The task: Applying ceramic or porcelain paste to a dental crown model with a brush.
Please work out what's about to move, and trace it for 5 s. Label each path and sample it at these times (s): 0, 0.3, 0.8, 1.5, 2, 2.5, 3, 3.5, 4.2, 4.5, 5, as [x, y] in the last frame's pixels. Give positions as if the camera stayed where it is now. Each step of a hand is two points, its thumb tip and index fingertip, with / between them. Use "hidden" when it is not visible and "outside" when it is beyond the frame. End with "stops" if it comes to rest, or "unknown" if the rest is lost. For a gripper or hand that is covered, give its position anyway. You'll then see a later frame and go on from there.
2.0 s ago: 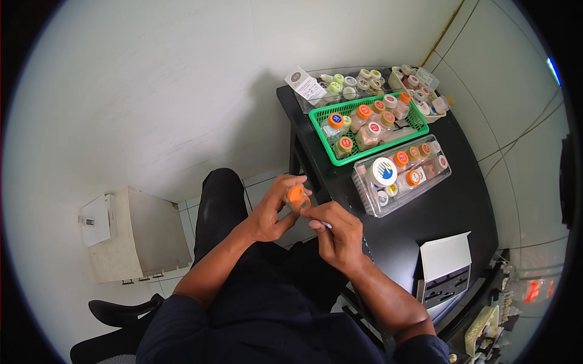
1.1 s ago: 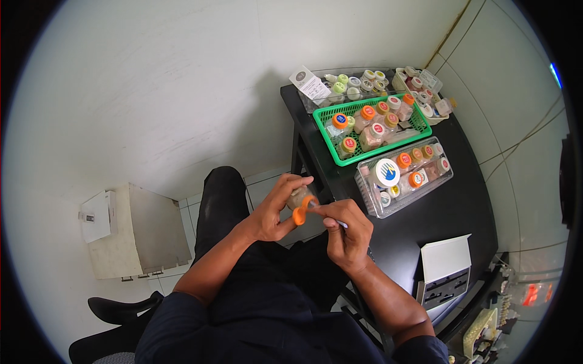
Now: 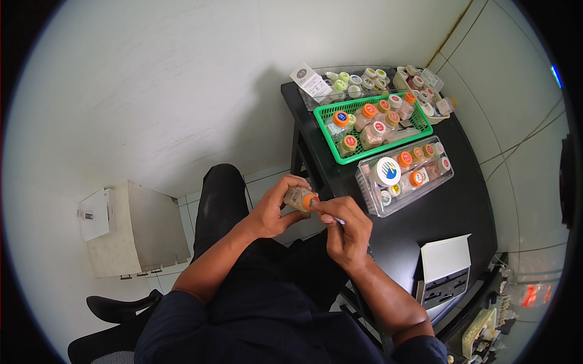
thin metal hand tool: [329, 214] [328, 214] [330, 217] [320, 223] [316, 228] [319, 223] stops
right hand: [325, 209]/[320, 203] [322, 211]/[318, 205] [319, 215]/[314, 211] [310, 224]/[306, 214] [309, 227]/[302, 217] [318, 222]/[307, 214] [318, 216]/[308, 211] [317, 215]/[312, 209] [313, 218]/[306, 212] [316, 220]/[308, 212] [318, 218]/[310, 210]

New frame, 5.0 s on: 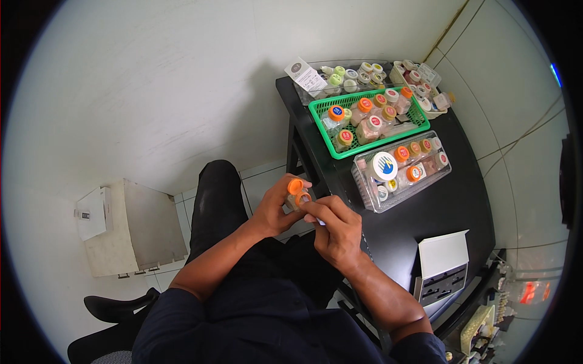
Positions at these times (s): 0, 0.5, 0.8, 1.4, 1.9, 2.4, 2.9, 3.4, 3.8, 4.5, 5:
left hand: [309, 212]/[307, 185] [310, 212]/[303, 183] [306, 201]/[291, 181] [310, 208]/[306, 180] [307, 205]/[301, 182] [314, 212]/[307, 174] [306, 204]/[302, 180] [307, 205]/[292, 180] [302, 199]/[302, 175] [310, 208]/[308, 177] [307, 206]/[305, 184]

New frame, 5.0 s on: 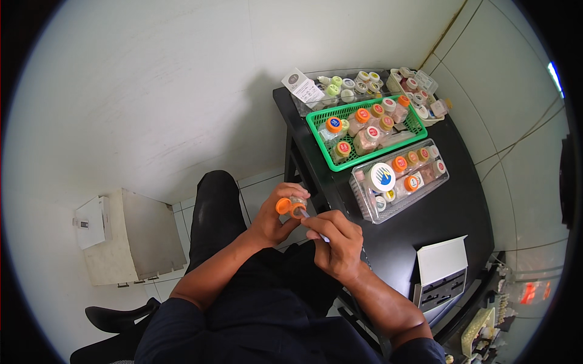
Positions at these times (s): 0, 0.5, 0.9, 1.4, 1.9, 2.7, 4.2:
orange-capped bottle of beige powder: [295, 207] [298, 205] [293, 203] [290, 210] [291, 210] [248, 179] [386, 122]
thin metal hand tool: [316, 230] [313, 227] [322, 216] [316, 215] [319, 214] [303, 214] [274, 225]
left hand: [306, 217]/[304, 196] [310, 222]/[304, 193] [300, 214]/[301, 187] [304, 226]/[296, 184] [303, 227]/[298, 184] [257, 181]/[254, 155] [396, 135]/[394, 112]
right hand: [311, 229]/[305, 219] [315, 226]/[307, 216] [321, 215]/[315, 212] [312, 216]/[309, 202] [317, 212]/[313, 199] [299, 215]/[294, 206] [274, 228]/[275, 221]

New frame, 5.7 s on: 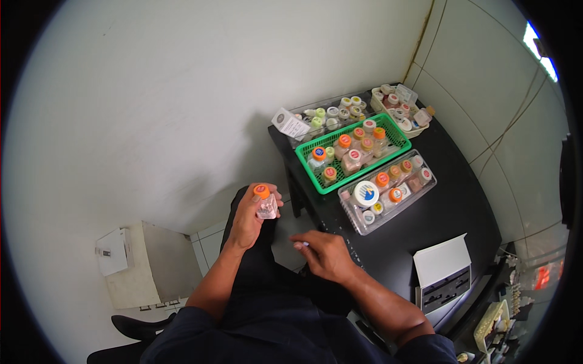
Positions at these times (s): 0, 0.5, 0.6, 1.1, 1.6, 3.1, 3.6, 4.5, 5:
orange-capped bottle of pink powder: [265, 202] [270, 225] [273, 231] [289, 235] [296, 241] [292, 236] [288, 239] [290, 233] [296, 234]
thin metal hand tool: [302, 242] [309, 235] [316, 233] [312, 244] [311, 243] [308, 241] [309, 248] [310, 245] [316, 243]
left hand: [256, 193]/[272, 187] [263, 210]/[278, 215] [264, 212]/[280, 218] [301, 250]/[299, 223] [305, 252]/[306, 228] [294, 251]/[303, 224] [308, 249]/[288, 225] [298, 245]/[291, 223] [298, 244]/[302, 221]
right hand: [296, 246]/[294, 239] [312, 236]/[307, 229] [322, 232]/[314, 227] [307, 244]/[304, 239] [306, 246]/[300, 241] [304, 243]/[300, 236] [302, 246]/[296, 240] [302, 246]/[299, 240] [307, 242]/[303, 237]

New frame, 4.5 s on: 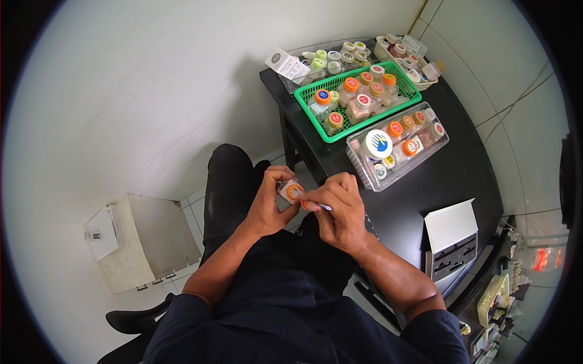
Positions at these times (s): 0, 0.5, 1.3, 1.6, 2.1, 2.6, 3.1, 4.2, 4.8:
orange-capped bottle of pink powder: [291, 190] [297, 190] [291, 187] [294, 189] [293, 190] [291, 184] [296, 187] [302, 186] [292, 189]
thin metal hand tool: [316, 203] [323, 200] [316, 201] [318, 204] [314, 201] [313, 202] [317, 204] [326, 196] [321, 198]
left hand: [298, 203]/[291, 178] [299, 202]/[303, 176] [297, 194]/[291, 174] [301, 201]/[296, 178] [307, 202]/[289, 178] [297, 196]/[293, 172] [299, 198]/[296, 174] [304, 201]/[303, 172] [307, 200]/[290, 174]
right hand: [306, 205]/[303, 198] [312, 200]/[308, 195] [306, 203]/[304, 198] [307, 203]/[304, 197] [308, 204]/[301, 196] [307, 207]/[301, 197] [306, 205]/[304, 195] [319, 191]/[313, 189] [313, 199]/[309, 194]

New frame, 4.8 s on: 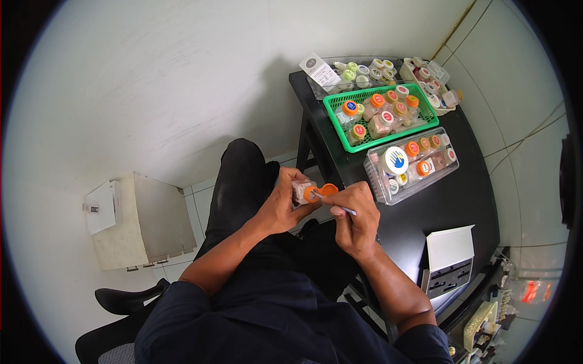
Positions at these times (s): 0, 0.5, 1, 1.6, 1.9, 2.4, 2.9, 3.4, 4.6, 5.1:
thin metal hand tool: [336, 204] [335, 202] [332, 205] [333, 207] [338, 208] [336, 217] [332, 207] [324, 210] [343, 202] [346, 201]
right hand: [328, 203]/[326, 198] [326, 205]/[324, 195] [325, 207]/[321, 199] [321, 207]/[320, 199] [327, 209]/[324, 202] [323, 217]/[321, 209] [322, 209]/[321, 201] [318, 212]/[314, 202] [332, 198]/[328, 196] [336, 197]/[330, 193]

